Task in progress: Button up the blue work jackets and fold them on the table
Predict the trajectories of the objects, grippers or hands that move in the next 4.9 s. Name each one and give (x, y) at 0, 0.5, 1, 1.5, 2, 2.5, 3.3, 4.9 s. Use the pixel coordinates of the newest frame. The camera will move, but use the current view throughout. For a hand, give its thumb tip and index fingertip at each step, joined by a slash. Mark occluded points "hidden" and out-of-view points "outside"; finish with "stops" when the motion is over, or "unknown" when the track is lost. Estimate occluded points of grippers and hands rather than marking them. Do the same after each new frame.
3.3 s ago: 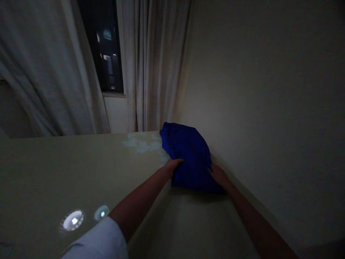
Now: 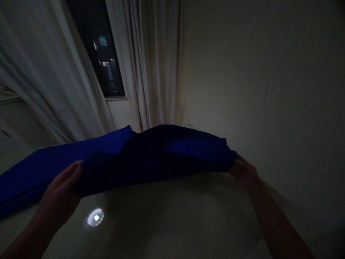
blue work jacket with reflective stripes: (159, 157) (163, 199) (156, 188) (154, 183) (156, 183) (153, 180) (152, 184) hidden
left hand: (87, 167)/(94, 160) (146, 222)/(152, 196) (148, 230)/(154, 200) (149, 232)/(155, 200) (150, 230)/(155, 199) (149, 229)/(156, 199) (149, 231)/(155, 201) (107, 162)/(103, 160)
right hand: (232, 157)/(223, 153) (174, 159)/(174, 154) (160, 150)/(166, 146) (153, 133)/(150, 129) (169, 159)/(167, 146) (160, 134)/(161, 128) (175, 155)/(175, 154) unknown

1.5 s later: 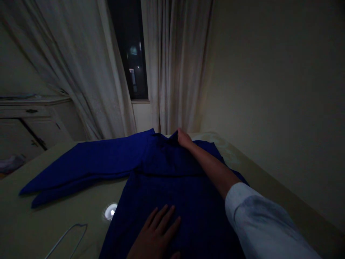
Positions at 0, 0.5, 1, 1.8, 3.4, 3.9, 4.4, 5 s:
blue work jacket with reflective stripes: (175, 194) (177, 195) (173, 190) (174, 196) hidden (179, 204) (183, 206) (180, 201)
left hand: (174, 257)/(182, 218) (177, 257)/(183, 218) (174, 252)/(183, 218) (175, 256)/(183, 220) (134, 164)/(129, 161) stops
right hand: (177, 140)/(174, 135) (193, 170)/(190, 155) (184, 141)/(185, 135) (200, 167)/(200, 165) unknown

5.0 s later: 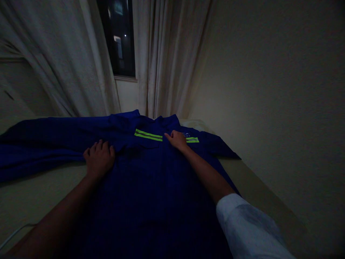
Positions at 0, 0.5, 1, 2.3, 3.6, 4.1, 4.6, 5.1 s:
blue work jacket with reflective stripes: (161, 181) (158, 175) (161, 177) (165, 197) (167, 182) (166, 172) (166, 174) (167, 176)
left hand: (113, 147)/(108, 143) (136, 142)/(140, 133) (149, 142)/(147, 135) outside/(167, 232) (199, 226)/(214, 212) (184, 177)/(185, 178) (164, 147)/(164, 140) (165, 147)/(165, 139)
right hand: (165, 134)/(171, 137) (164, 132)/(165, 134) (167, 130)/(169, 132) outside (173, 147)/(173, 142) (169, 133)/(169, 131) stops

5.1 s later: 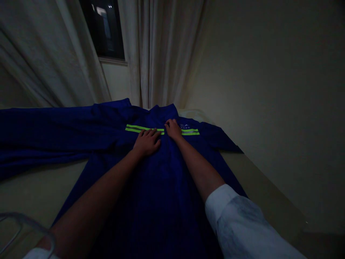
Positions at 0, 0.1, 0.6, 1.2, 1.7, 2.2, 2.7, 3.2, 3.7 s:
blue work jacket with reflective stripes: (164, 171) (164, 172) (163, 179) (168, 197) (174, 207) (175, 205) (175, 205) (176, 208) (174, 205)
left hand: (161, 140)/(161, 132) (162, 141)/(162, 132) (162, 140)/(162, 132) (164, 145)/(166, 140) outside outside outside outside outside
right hand: (165, 124)/(166, 123) (165, 125)/(165, 125) (170, 156)/(169, 156) outside outside outside outside outside outside

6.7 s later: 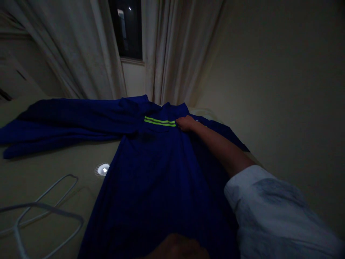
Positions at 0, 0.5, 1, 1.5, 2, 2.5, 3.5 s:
blue work jacket with reflective stripes: (175, 169) (180, 166) (177, 168) (173, 159) (175, 154) (171, 154) (171, 153)
right hand: (179, 126)/(177, 124) (182, 119)/(181, 117) (182, 134)/(186, 127) (180, 134)/(184, 127) (203, 224)/(207, 210) (200, 231)/(195, 226) (195, 238)/(191, 229)

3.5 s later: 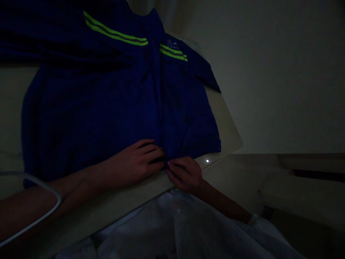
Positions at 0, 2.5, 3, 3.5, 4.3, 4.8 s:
blue work jacket with reflective stripes: (143, 95) (147, 107) (145, 101) (143, 101) (147, 105) (148, 106)
right hand: (169, 170)/(165, 167) (165, 112)/(165, 101) (149, 43)/(146, 38) (147, 48)/(142, 47) (147, 27)/(152, 24) (167, 36)/(162, 32)

